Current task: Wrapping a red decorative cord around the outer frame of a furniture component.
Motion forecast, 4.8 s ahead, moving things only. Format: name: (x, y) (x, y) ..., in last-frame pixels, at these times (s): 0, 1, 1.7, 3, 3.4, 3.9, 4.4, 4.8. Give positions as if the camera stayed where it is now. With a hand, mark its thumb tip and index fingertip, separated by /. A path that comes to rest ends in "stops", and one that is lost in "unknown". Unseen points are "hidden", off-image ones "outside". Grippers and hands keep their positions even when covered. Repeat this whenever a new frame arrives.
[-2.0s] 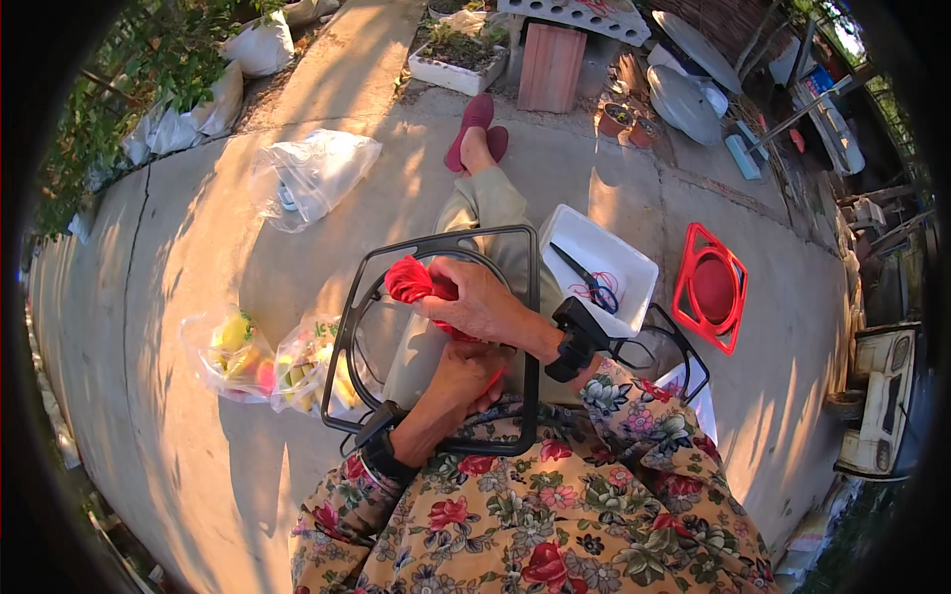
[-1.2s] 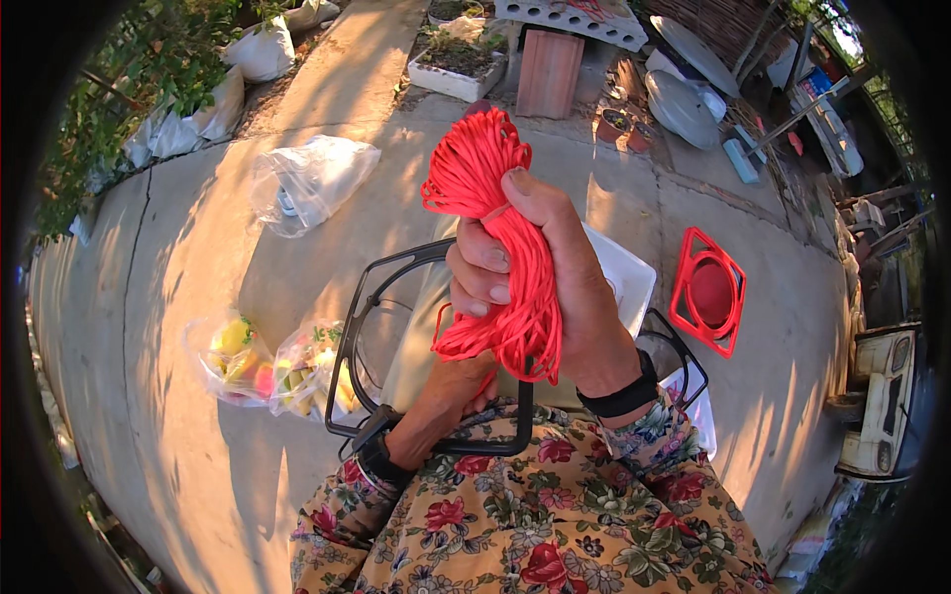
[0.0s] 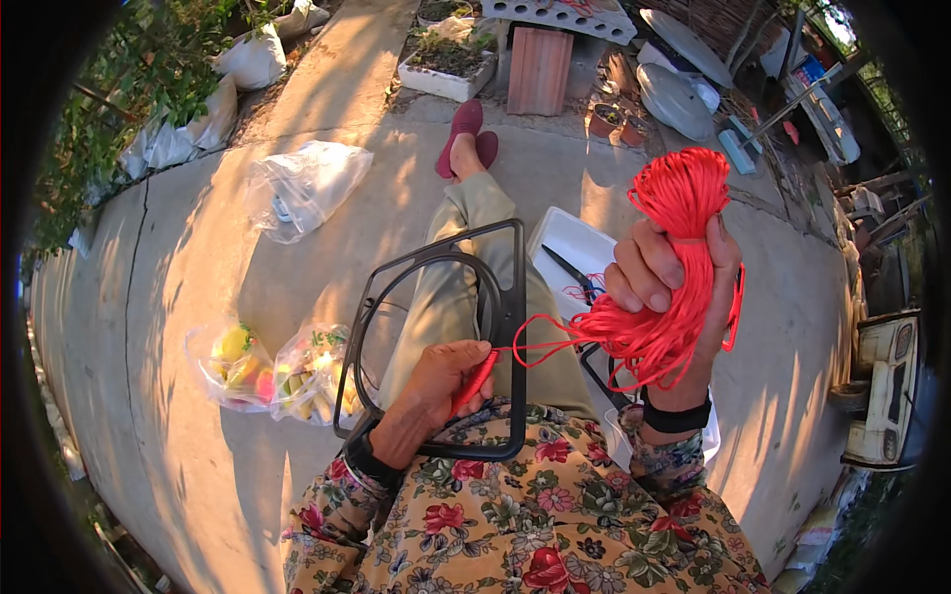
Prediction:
black square plastic frame with inner ring: (434, 342) (426, 343) (425, 342) (428, 338) (416, 320) (427, 314) (449, 347) (461, 351)
bundle of red cord: (672, 270) (487, 385) (521, 338) (485, 352) (475, 337) (492, 359) (613, 297) (660, 331)
left hand: (483, 341)/(490, 362) (485, 339)/(494, 350) (472, 337)/(484, 342) (459, 332)/(479, 332) (446, 316)/(471, 309) (468, 322)/(486, 323) (502, 351)/(516, 363) (513, 360)/(526, 378)
right hand: (724, 203)/(679, 228) (520, 390)/(494, 370) (477, 405)/(487, 403) (550, 361)/(549, 349) (510, 369)/(486, 392) (523, 333)/(498, 330) (646, 259)/(616, 254) (682, 297)/(668, 286)

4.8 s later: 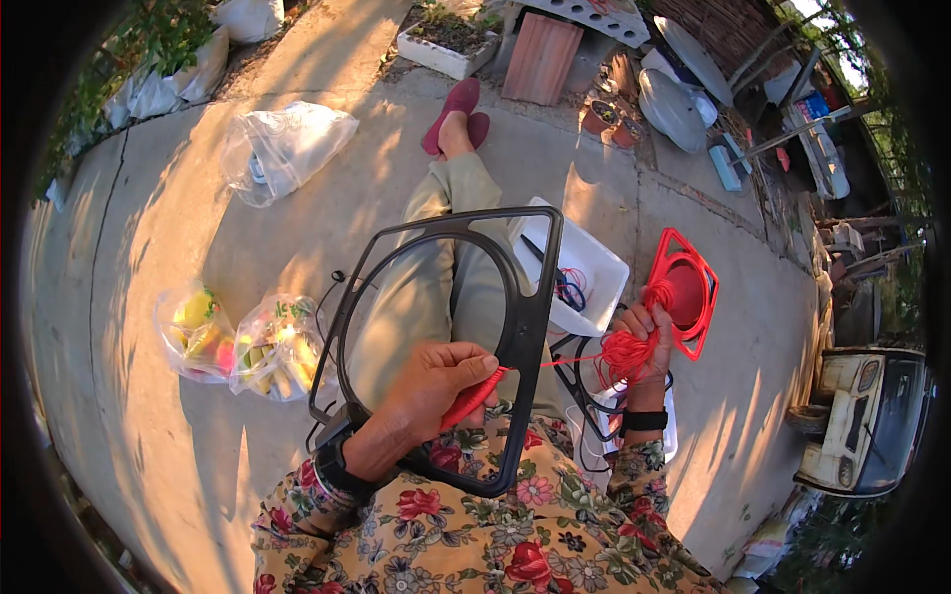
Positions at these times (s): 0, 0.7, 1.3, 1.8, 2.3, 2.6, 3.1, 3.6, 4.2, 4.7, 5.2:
black square plastic frame with inner ring: (434, 339) (441, 337) (459, 305) (474, 308) (506, 301) (514, 294) (516, 295) (512, 290) (510, 288) (432, 258) (383, 241)
bundle of red cord: (636, 336) (606, 233) (600, 194) (610, 194) (654, 186) (667, 175) (672, 172) (673, 165) (673, 156) (631, 207) (566, 248)
left hand: (489, 352)/(500, 372) (508, 384)/(515, 388) (500, 386)/(503, 374) (537, 352)/(555, 344) (561, 362)/(581, 350) (577, 362)/(584, 350) (591, 373)/(591, 364) (596, 351)/(594, 342) (598, 350)/(597, 347) (548, 308)/(542, 320) (497, 223)/(498, 237)
right hand: (662, 304)/(648, 291) (608, 195)/(598, 192) (606, 152)/(596, 154) (625, 154)/(601, 149) (671, 143)/(642, 130) (688, 130)/(653, 113) (695, 126)/(659, 107) unknown

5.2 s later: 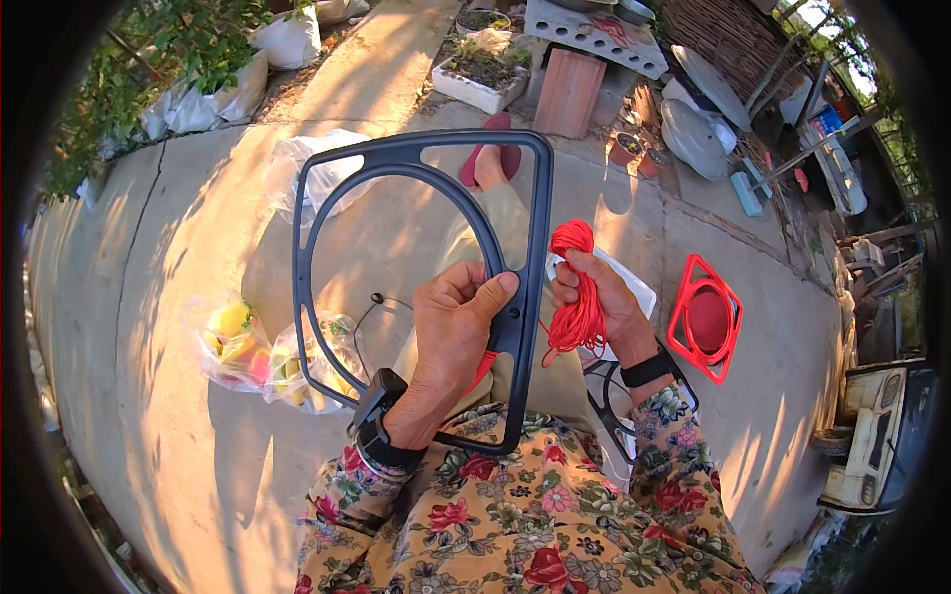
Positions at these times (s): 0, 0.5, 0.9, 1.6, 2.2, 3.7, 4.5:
black square plastic frame with inner ring: (416, 285) (403, 285) (485, 297) (514, 315) (526, 307) (477, 339) (489, 334)
bundle of red cord: (575, 288) (565, 290) (584, 300) (594, 302) (587, 287) (563, 321) (540, 323)
left hand: (509, 272)/(511, 284) (505, 276)/(503, 284) (558, 287)/(554, 296) (592, 328)/(595, 327) (602, 332)/(603, 334) (535, 365)/(531, 363) (541, 373)/(542, 367)
right hand: (575, 250)/(571, 261) (563, 254)/(549, 256) (582, 258)/(577, 270) (595, 284)/(569, 279) (595, 279)/(589, 300) (561, 308)/(558, 310) (541, 324)/(530, 308)

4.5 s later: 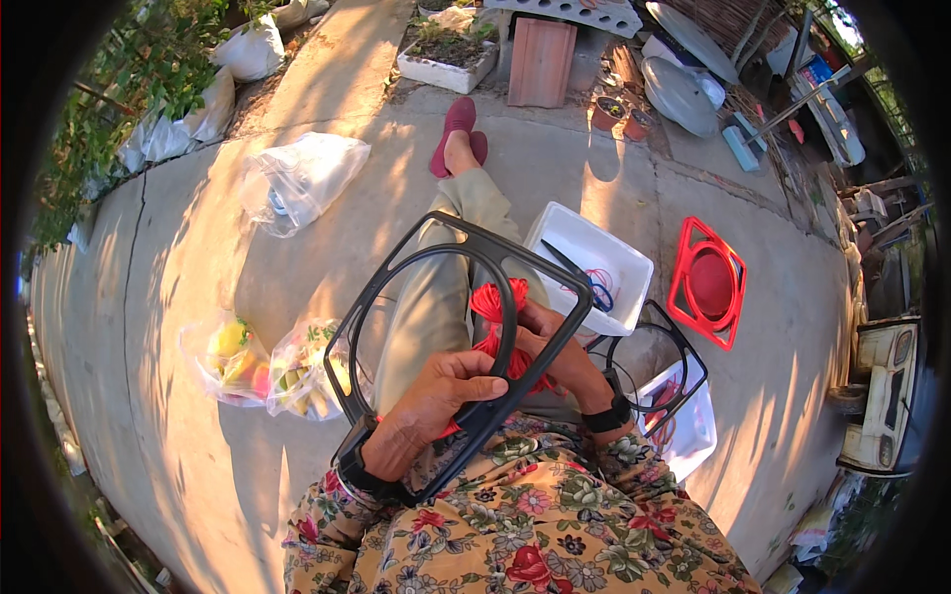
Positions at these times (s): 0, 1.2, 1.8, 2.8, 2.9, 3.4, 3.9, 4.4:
black square plastic frame with inner ring: (446, 347) (447, 350) (450, 348) (456, 356) (461, 349) (419, 360) (446, 362) (451, 350)
bundle of red cord: (504, 327) (539, 337) (546, 358) (656, 303) (646, 277) (734, 222) (744, 210) (546, 344)
left hand: (503, 384)/(505, 377) (504, 381)/(508, 374) (505, 381)/(509, 374) (519, 393)/(518, 391) (517, 398)/(518, 397) (439, 383)/(443, 389) (481, 408)/(489, 404) (504, 383)/(510, 384)
right hand: (503, 329)/(494, 310) (541, 336)/(534, 317) (558, 328)/(542, 322) (690, 280)/(668, 270) (677, 248)/(652, 240) (754, 194)/(743, 190) (770, 189)/(759, 183) (552, 347)/(537, 332)

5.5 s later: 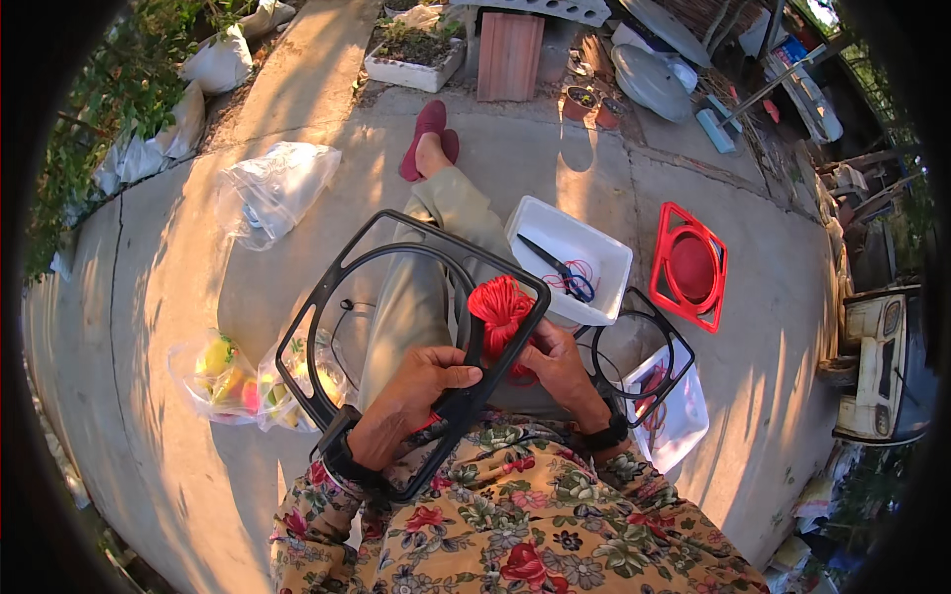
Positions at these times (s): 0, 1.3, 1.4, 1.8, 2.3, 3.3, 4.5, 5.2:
black square plastic frame with inner ring: (401, 345) (400, 344) (406, 344) (434, 345) (422, 339) (392, 358) (409, 367) (414, 364)
bundle of red cord: (502, 319) (445, 293) (441, 313) (435, 206) (479, 348) (459, 351) (669, 366) (479, 333)
left hand: (480, 371)/(483, 368) (487, 370)/(494, 366) (489, 373)/(494, 369) (510, 394)/(511, 396) (500, 398)/(507, 389) (416, 352)/(423, 345) (439, 354)/(442, 358) (460, 373)/(462, 374)
right hand: (512, 349)/(509, 320) (454, 310)/(452, 285) (457, 316)/(447, 297) (429, 269)/(425, 262) (467, 353)/(463, 360) (484, 387)/(460, 365) (668, 351)/(663, 338) (496, 323)/(485, 310)

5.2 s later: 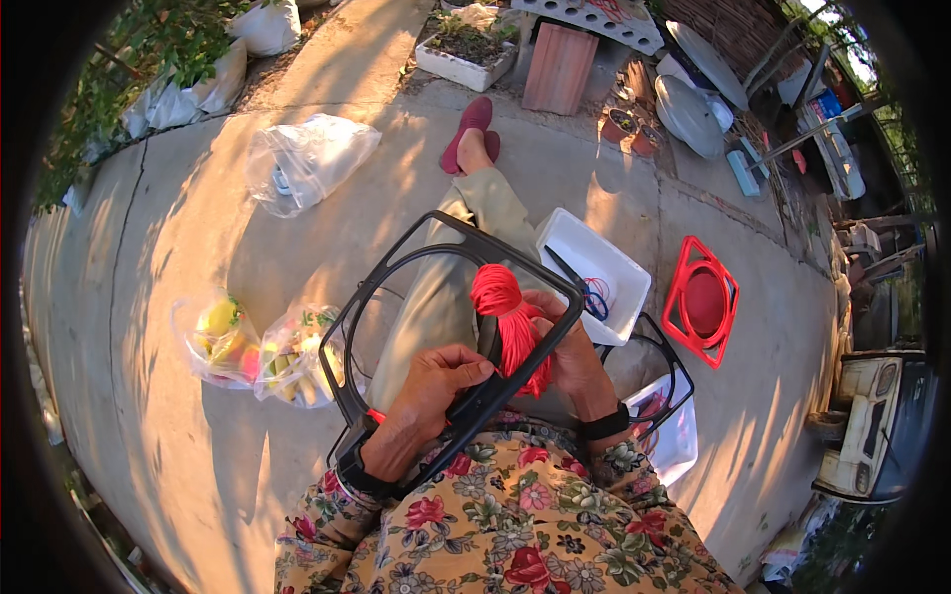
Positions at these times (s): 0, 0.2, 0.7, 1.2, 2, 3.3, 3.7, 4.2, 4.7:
black square plastic frame with inner ring: (441, 347) (444, 348) (443, 344) (442, 347) (483, 339) (470, 332) (475, 335) (472, 343) (462, 347)
bundle of red cord: (511, 327) (498, 328) (494, 322) (492, 325) (545, 345) (670, 387) (682, 453) (586, 362) (551, 369)
left hand: (488, 364)/(488, 365) (491, 366)/(492, 366) (479, 364)/(483, 364) (482, 363)/(485, 362) (526, 391)/(528, 389) (492, 357)/(495, 358) (519, 354)/(511, 372) (516, 369)/(514, 376) (503, 370)/(501, 373)
right hand: (530, 319)/(519, 305) (516, 294)/(516, 304) (564, 302)/(556, 288) (534, 308)/(525, 299) (575, 326)/(552, 308) (696, 362)/(681, 350) (686, 431)/(678, 422) (610, 355)/(600, 318) (574, 362)/(550, 330)

